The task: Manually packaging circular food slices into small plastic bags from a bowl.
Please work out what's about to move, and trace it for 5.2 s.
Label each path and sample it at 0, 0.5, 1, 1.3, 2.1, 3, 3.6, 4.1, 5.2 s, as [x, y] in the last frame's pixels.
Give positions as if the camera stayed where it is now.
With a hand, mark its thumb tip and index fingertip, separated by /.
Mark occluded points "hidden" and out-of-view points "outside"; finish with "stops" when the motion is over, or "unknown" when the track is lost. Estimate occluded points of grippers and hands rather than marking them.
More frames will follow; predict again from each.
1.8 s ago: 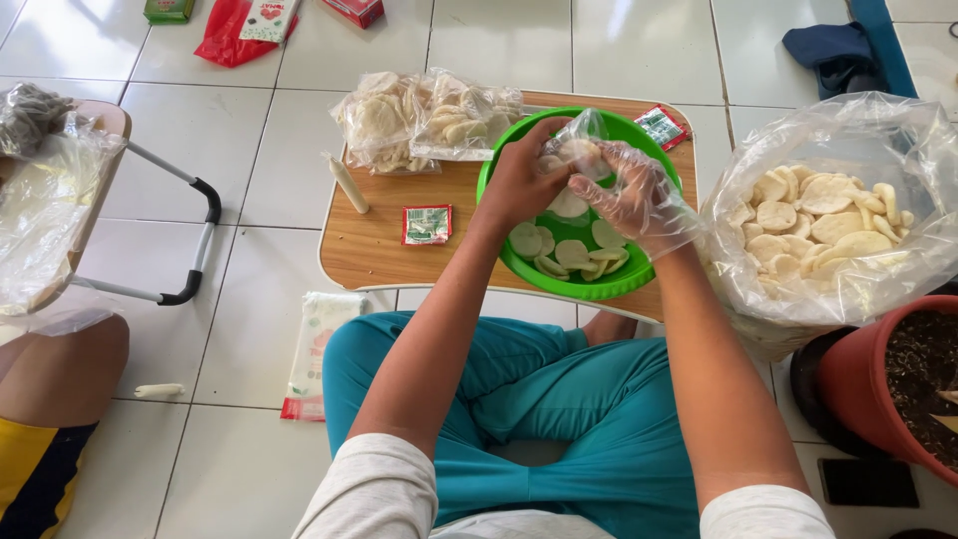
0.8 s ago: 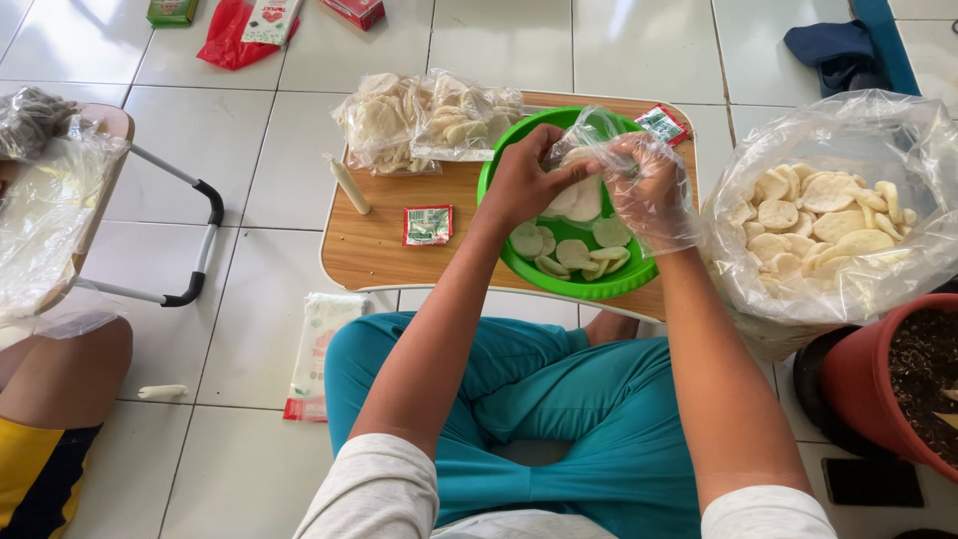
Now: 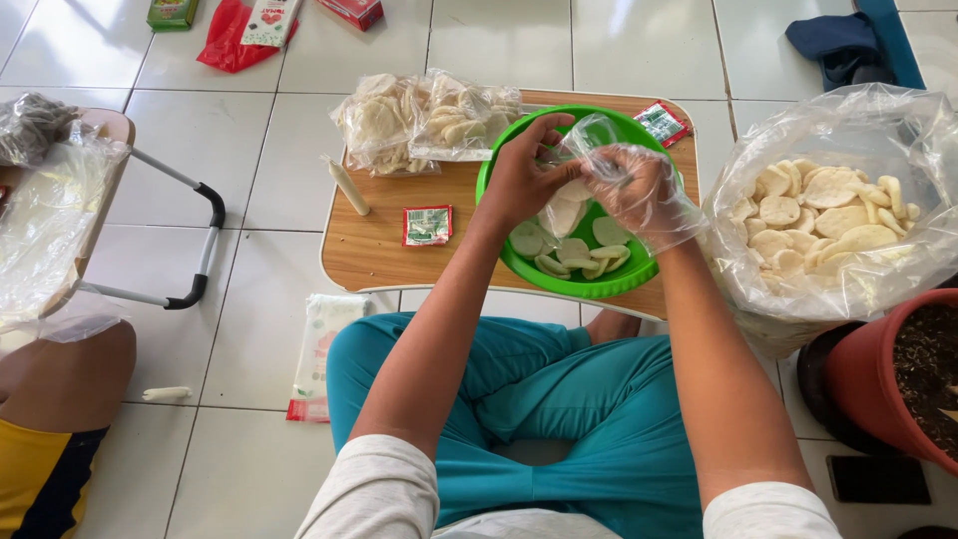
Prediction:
small clear plastic bag: [575, 174] [587, 161] [585, 168] [578, 151] [568, 133] [565, 126] [576, 146] [575, 162] [571, 183]
round white food slice: [611, 231] [611, 231] [611, 231] [611, 231] hidden [577, 217] [637, 121] [595, 152] hidden
left hand: [592, 171]/[572, 122] [597, 195]/[575, 142] [594, 198]/[583, 155] [579, 151]/[569, 133] [574, 141]/[550, 121] [569, 134]/[540, 112] [579, 166]/[562, 129] [585, 182]/[578, 142] [581, 166]/[583, 134]
right hand: [579, 172]/[592, 169] [602, 144]/[620, 130] [597, 161]/[604, 152] [645, 127]/[657, 103] [595, 231]/[587, 212] [574, 211]/[575, 202] [638, 126]/[653, 108] [594, 152]/[616, 145] [589, 169]/[588, 165]

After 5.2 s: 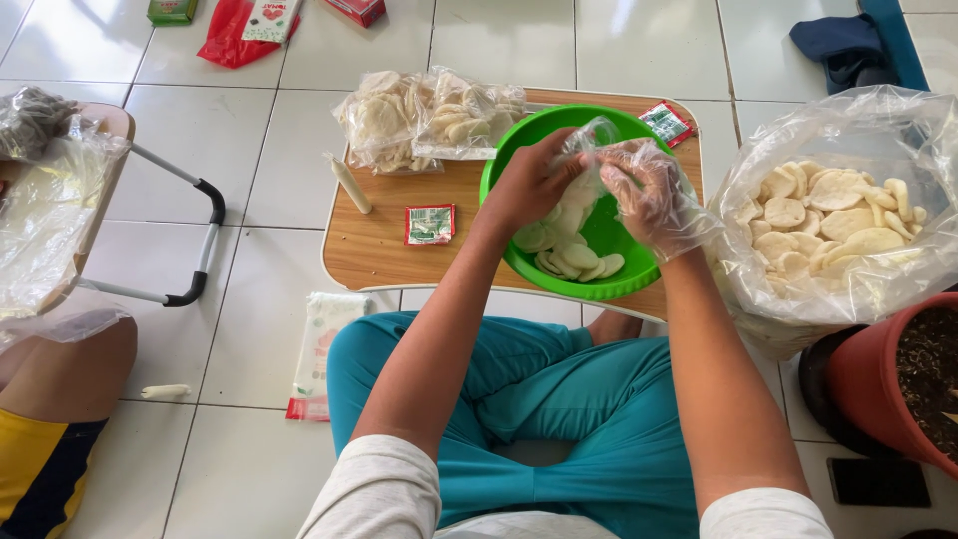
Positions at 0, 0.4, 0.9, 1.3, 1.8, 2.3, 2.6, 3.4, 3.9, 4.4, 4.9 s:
small clear plastic bag: [576, 180] [586, 176] [583, 151] [574, 143] [562, 129] [560, 120] [560, 120] [575, 127] [570, 128] [598, 161] [587, 158]
left hand: [587, 163]/[589, 130] [601, 185]/[590, 134] [599, 159]/[570, 100] [598, 163]/[580, 116] [599, 163]/[571, 120] [581, 154]/[537, 86] [576, 154]/[528, 94] [578, 164]/[551, 100] [580, 157]/[552, 95] [588, 209]/[598, 120] [589, 194]/[579, 108]
right hand: [595, 166]/[594, 162] [607, 147]/[618, 151] [564, 193]/[589, 165] [571, 190]/[588, 149] [574, 173]/[602, 133] [607, 193]/[599, 174] [606, 215]/[587, 204] [601, 216]/[610, 224] [636, 144]/[643, 142] [633, 128]/[632, 118] [659, 99]/[644, 107]

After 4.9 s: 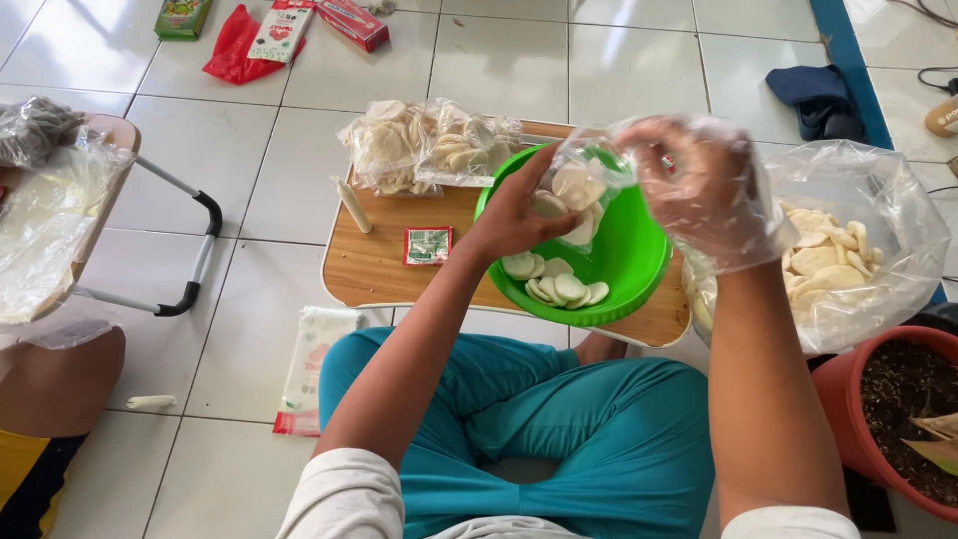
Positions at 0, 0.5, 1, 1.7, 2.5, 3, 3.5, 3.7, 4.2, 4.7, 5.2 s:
small clear plastic bag: [576, 189] [519, 139] [521, 145] [589, 196] [595, 293] [573, 377] [543, 446] [543, 443] [533, 459] [533, 424] [535, 356]
round white food slice: hidden hidden hidden [631, 182] [592, 273] [564, 369] [547, 432] [534, 440] [530, 443] [511, 430] [507, 364]
left hand: [577, 223]/[569, 142] [546, 163]/[490, 115] [540, 169]/[491, 117] [580, 226]/[592, 154] [617, 287]/[624, 254] [584, 427]/[574, 313] [556, 468]/[554, 406] [544, 474]/[539, 412] [528, 473]/[533, 420] [527, 468]/[521, 411] [538, 404]/[521, 351]
right hand: [643, 141]/[629, 148] [558, 226]/[552, 218] [539, 246]/[544, 235] [647, 182]/[668, 166] [625, 253]/[626, 257] [605, 350]/[632, 340] [570, 430]/[588, 401] [626, 447]/[635, 408] [585, 459]/[592, 462] [660, 404]/[668, 392] [725, 285]/[748, 249]

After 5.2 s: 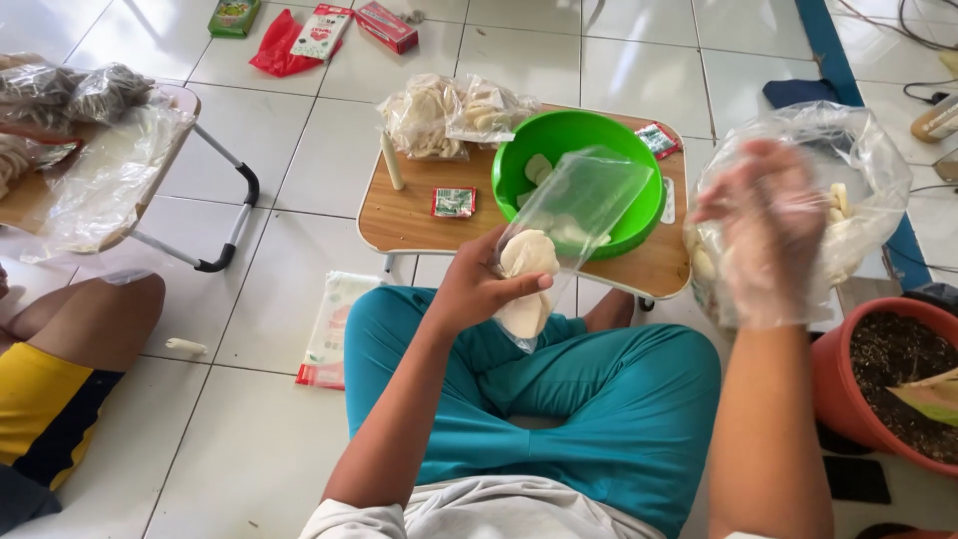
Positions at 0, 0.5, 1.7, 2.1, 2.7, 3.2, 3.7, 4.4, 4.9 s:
small clear plastic bag: [554, 247] [563, 233] [527, 224] [532, 223] [570, 248] [566, 268] [559, 278] [533, 242] [538, 260]
round white food slice: [528, 255] [543, 238] [537, 248] [533, 245] [553, 264] [553, 281] [552, 285] [505, 233] [517, 245]
left hand: [555, 288]/[541, 246] [563, 253]/[550, 226] [569, 307]/[548, 213] [553, 288]/[554, 223] [529, 320]/[551, 215] [518, 328]/[562, 236] [510, 322]/[542, 235] [480, 251]/[485, 224] [488, 255]/[480, 227]
right hand: [721, 177]/[742, 153] [581, 280]/[584, 258] [557, 303]/[579, 256] [547, 312]/[569, 268] [671, 242]/[675, 173] [629, 232]/[642, 161] [625, 245]/[620, 234] [620, 243]/[623, 239] [627, 259]/[629, 257]

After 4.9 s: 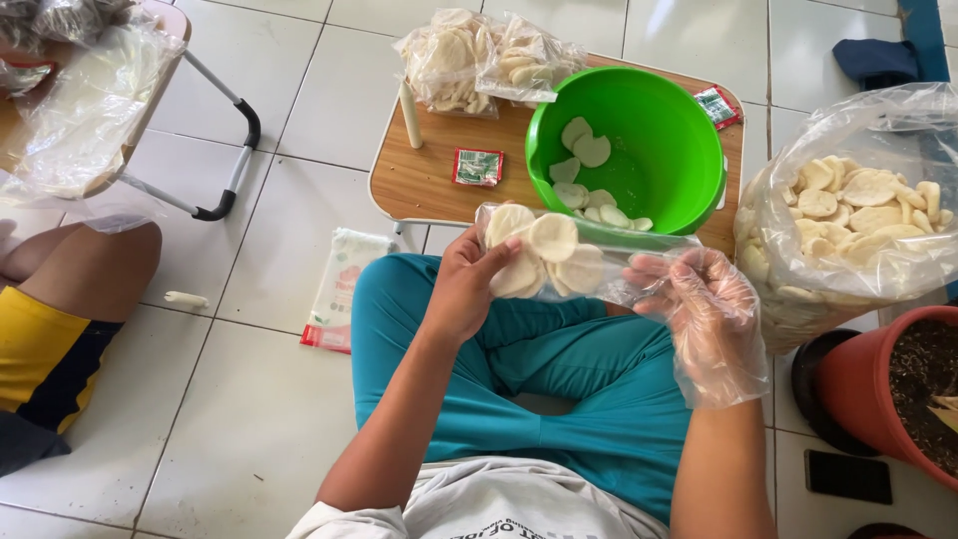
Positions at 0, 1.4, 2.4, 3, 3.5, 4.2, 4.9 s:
small clear plastic bag: [576, 258] [589, 260] [624, 234] [600, 203] [520, 221] [544, 231] [554, 238]
round white food slice: [593, 150] [593, 150] [593, 150] [593, 150] [593, 150] [593, 150] [624, 136]
left hand: [520, 248]/[510, 212] [505, 272]/[517, 240] [644, 238]/[642, 180] [605, 236]/[562, 126] [548, 267]/[506, 168] [545, 282]/[533, 195] [555, 281]/[545, 210]
right hand: [681, 266]/[684, 263] [692, 258]/[694, 249] [685, 238]/[772, 101] [629, 272]/[648, 225] [668, 183]/[681, 163] [584, 157]/[607, 143] [646, 126]/[657, 105]

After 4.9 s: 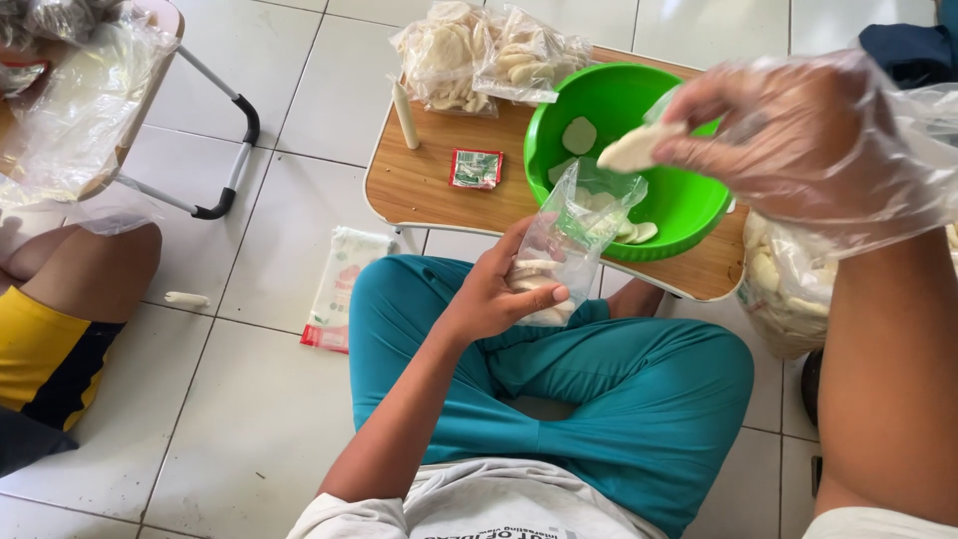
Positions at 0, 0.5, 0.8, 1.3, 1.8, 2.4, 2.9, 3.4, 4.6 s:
small clear plastic bag: [563, 252] [564, 274] [558, 282] [567, 286] [565, 297] [585, 360] [608, 350] [599, 343] [570, 322]
round white food slice: [639, 147] [594, 248] [547, 273] hidden hidden hidden hidden hidden hidden
left hand: [563, 297]/[554, 222] [566, 313]/[563, 236] [558, 309]/[566, 253] [548, 290]/[576, 276] [553, 298]/[567, 288] [592, 384]/[586, 323] [611, 381]/[598, 323] [609, 383]/[606, 300] [566, 295]/[574, 312]
right hand: [663, 137]/[677, 116] [624, 235]/[615, 219] [638, 296]/[601, 244] [631, 264]/[640, 253] [578, 333]/[593, 314] [608, 359]/[623, 340] [618, 336]/[638, 328] [617, 335]/[631, 306] [605, 313]/[599, 319]

